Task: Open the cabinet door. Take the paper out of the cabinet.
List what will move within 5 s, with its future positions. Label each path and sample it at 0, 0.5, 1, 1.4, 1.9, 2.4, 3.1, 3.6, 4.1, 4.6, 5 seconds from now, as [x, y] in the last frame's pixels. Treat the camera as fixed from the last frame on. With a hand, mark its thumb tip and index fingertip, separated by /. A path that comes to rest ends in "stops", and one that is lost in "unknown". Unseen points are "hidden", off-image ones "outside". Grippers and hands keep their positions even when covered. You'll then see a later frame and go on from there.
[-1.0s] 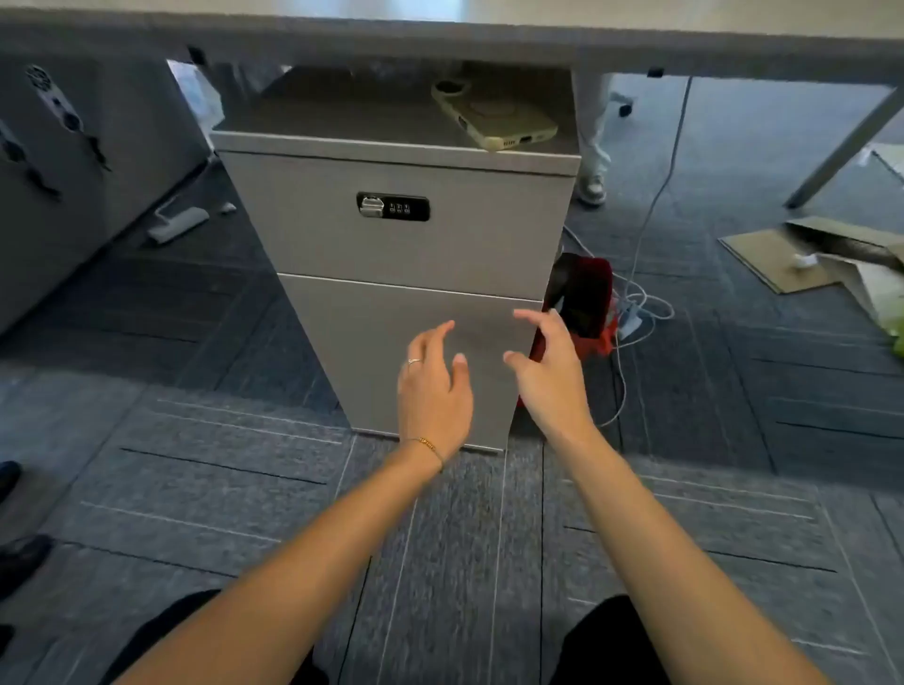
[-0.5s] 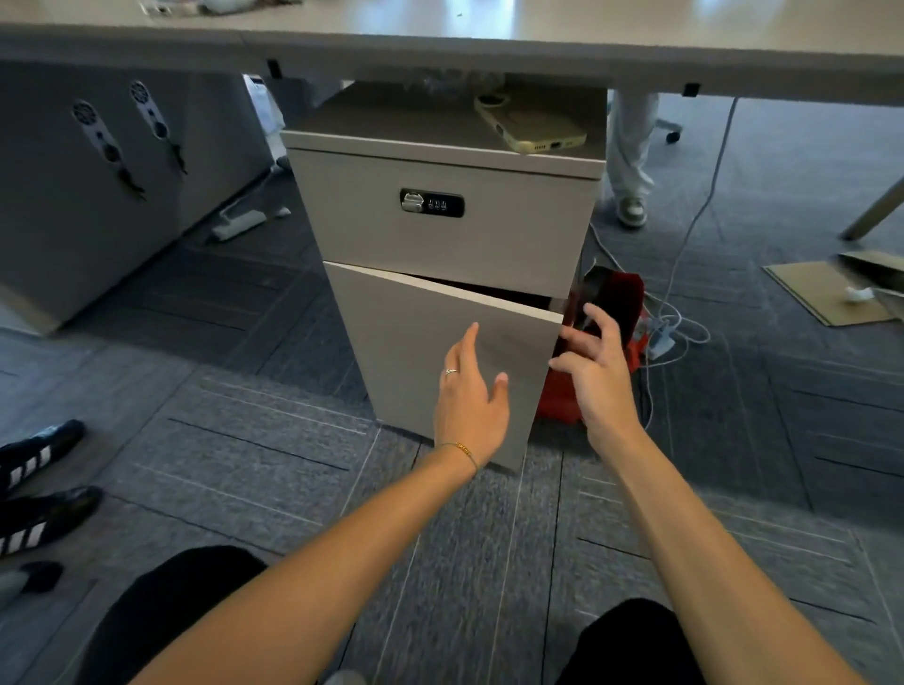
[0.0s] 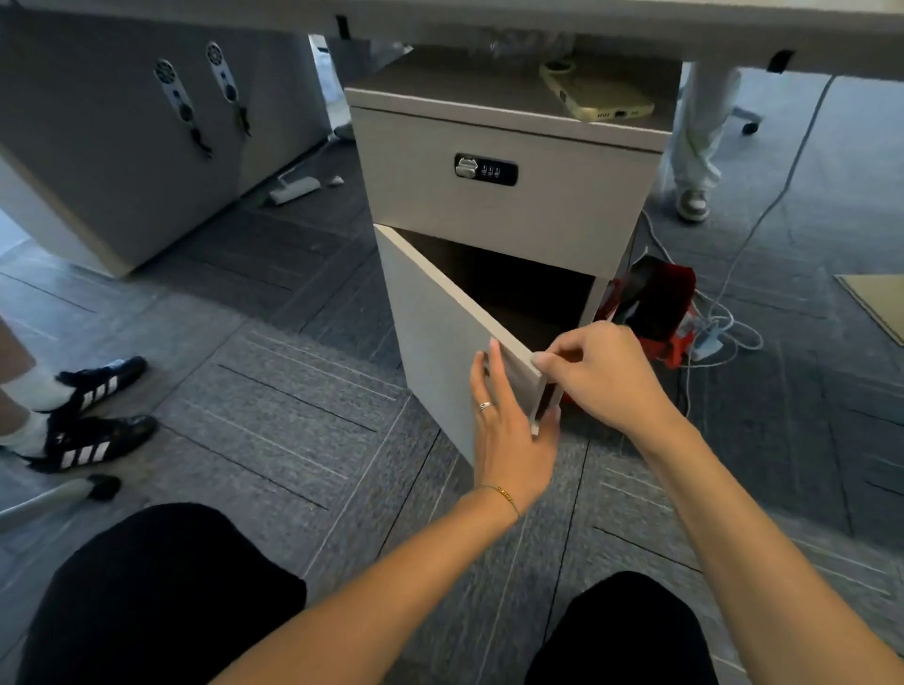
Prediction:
gray cabinet door: [449, 343] [398, 345] [351, 347] [337, 351] [332, 342] stops
stack of white paper: hidden [495, 361] [495, 361] [495, 361] [495, 361] [495, 361] [498, 361] [485, 398] [466, 405] [445, 416] [495, 302]
left hand: [556, 403]/[493, 338] [425, 449]/[397, 393] [295, 442]/[283, 425] [237, 423]/[227, 397] [264, 493]/[241, 466] [423, 420]/[438, 390] [441, 402]/[446, 378] [448, 418]/[452, 425] [420, 434]/[428, 413] [384, 433]/[387, 426] [370, 318]/[391, 333]
right hand: [534, 352]/[534, 372] [393, 410]/[433, 410] [246, 401]/[310, 404] [192, 369]/[242, 388] [338, 420]/[326, 423] [471, 422]/[462, 409] [488, 432]/[487, 382] [490, 453]/[478, 427] [517, 429]/[513, 432] [513, 459]/[507, 439] [648, 417]/[627, 370]

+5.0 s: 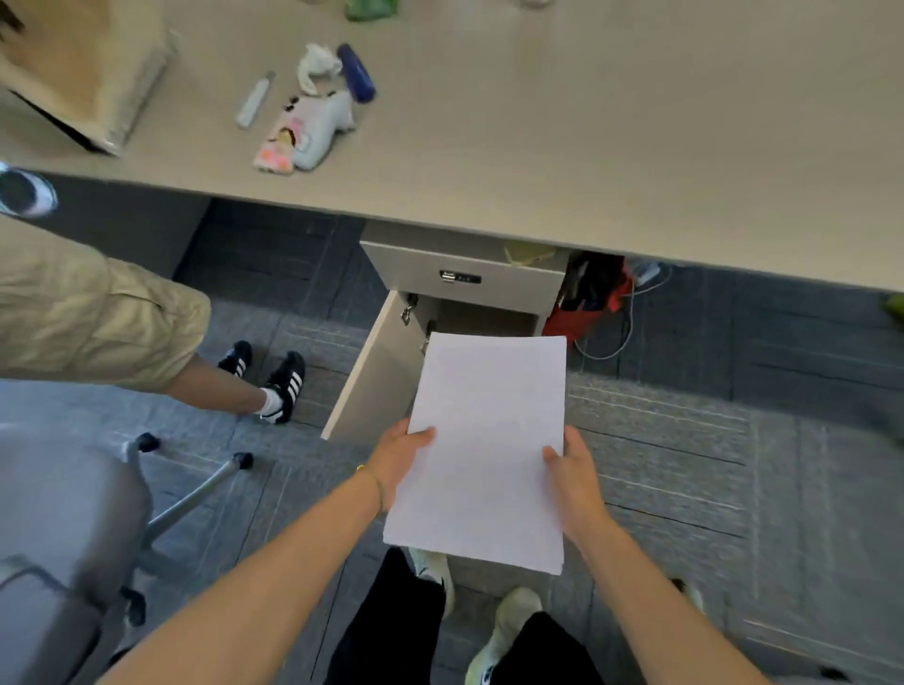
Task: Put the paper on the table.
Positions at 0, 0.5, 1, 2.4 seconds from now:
stack of white paper: [484, 446] [606, 283] [686, 43] outside
left hand: [434, 435]/[440, 428] [517, 269]/[526, 260] [595, 70]/[602, 64] [594, 18]/outside
right hand: [549, 453]/[542, 431] [698, 304]/[682, 271] [764, 98]/[752, 55] [721, 12]/outside

